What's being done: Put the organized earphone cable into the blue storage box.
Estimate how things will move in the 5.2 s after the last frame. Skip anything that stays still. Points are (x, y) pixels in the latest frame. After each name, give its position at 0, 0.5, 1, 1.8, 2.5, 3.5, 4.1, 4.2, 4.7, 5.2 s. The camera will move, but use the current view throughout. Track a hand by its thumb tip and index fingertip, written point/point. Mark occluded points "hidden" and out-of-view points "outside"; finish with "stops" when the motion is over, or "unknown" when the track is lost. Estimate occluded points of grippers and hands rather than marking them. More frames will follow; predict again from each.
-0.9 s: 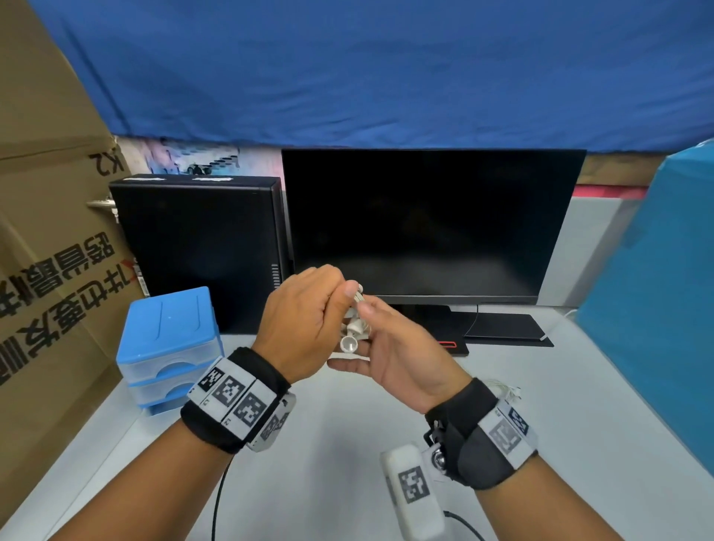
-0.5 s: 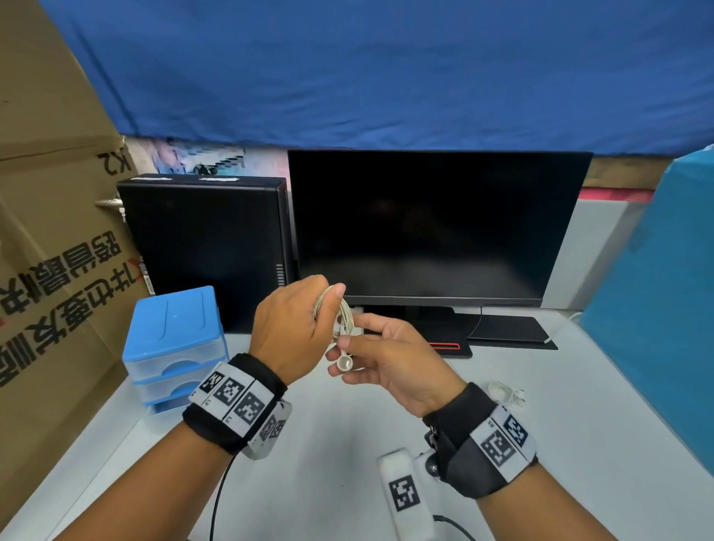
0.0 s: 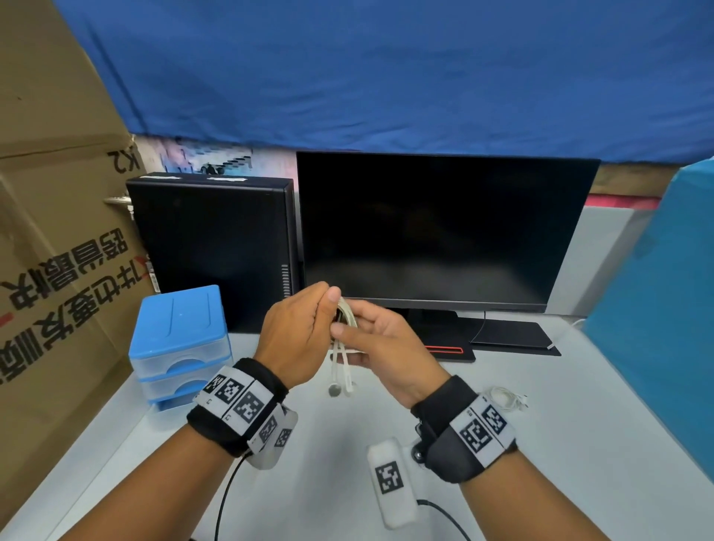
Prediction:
coiled white earphone cable: (344, 332) (316, 330) (254, 349) (191, 338) (175, 370) hidden hidden hidden hidden hidden
coiled white earphone cable: hidden hidden hidden (462, 435) (462, 435) hidden (465, 431) (460, 426) (341, 355) (216, 346)
translucent plastic drawer: (183, 359) (183, 359) (183, 359) (171, 386) (170, 397) (184, 354) stops
left hand: (333, 291)/(328, 320) (299, 309)/(311, 329) (241, 345)/(244, 352) (205, 369)/(208, 376) (210, 385)/(214, 383) (284, 347)/(284, 345) (400, 371)/(402, 369) (380, 366)/(381, 367) (208, 346)/(229, 358) (189, 353)/(203, 374)
right hand: (332, 329)/(329, 302) (321, 328)/(328, 311) (260, 335)/(257, 334) (206, 330)/(204, 329) (189, 348)/(194, 341) (374, 362)/(373, 367) (472, 424)/(479, 427) (465, 418)/(472, 421) (349, 336)/(348, 341) (231, 330)/(230, 335)

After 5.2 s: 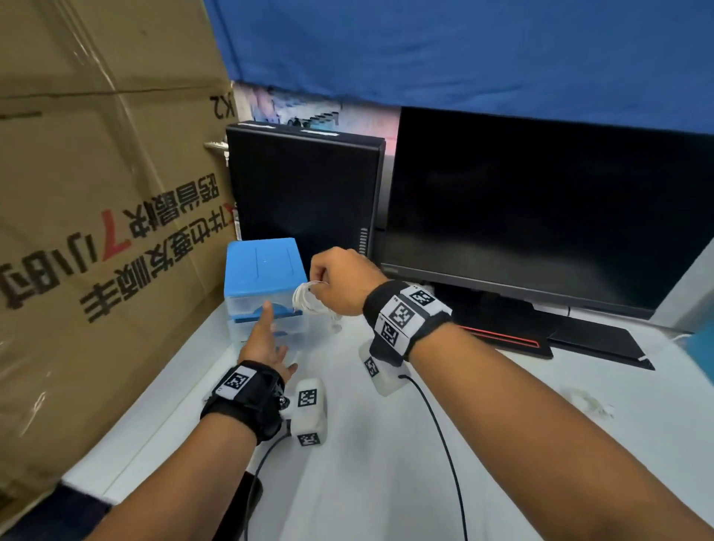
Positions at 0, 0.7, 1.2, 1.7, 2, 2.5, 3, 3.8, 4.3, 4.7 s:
coiled white earphone cable: (307, 299) (260, 345) (262, 334) hidden hidden hidden hidden hidden hidden hidden
coiled white earphone cable: (587, 404) (587, 404) (587, 404) (587, 404) (587, 404) (572, 409) (417, 335) (277, 360) (285, 361) (271, 348)
translucent plastic drawer: (268, 328) (253, 356) (254, 346) (261, 323) (267, 322) stops
translucent plastic drawer: (288, 348) (288, 348) (288, 348) (288, 348) (288, 348) (288, 348) (280, 343) (265, 381) (268, 381) (259, 365)
left hand: (273, 301)/(279, 324) (290, 348)/(287, 354) (286, 334)/(284, 339) (303, 318)/(295, 315) (335, 313)/(310, 318) (422, 349)/(429, 345) (290, 330)/(294, 338) (287, 375)/(302, 376) (294, 370)/(299, 374) (277, 369)/(283, 367)
right hand: (317, 286)/(317, 291) (273, 337)/(273, 336) (291, 324)/(289, 327) (462, 328)/(457, 333) (601, 375)/(598, 392) (577, 401)/(580, 404) (422, 323)/(424, 316) (295, 349)/(286, 343) (295, 337)/(295, 333) (287, 345)/(282, 356)

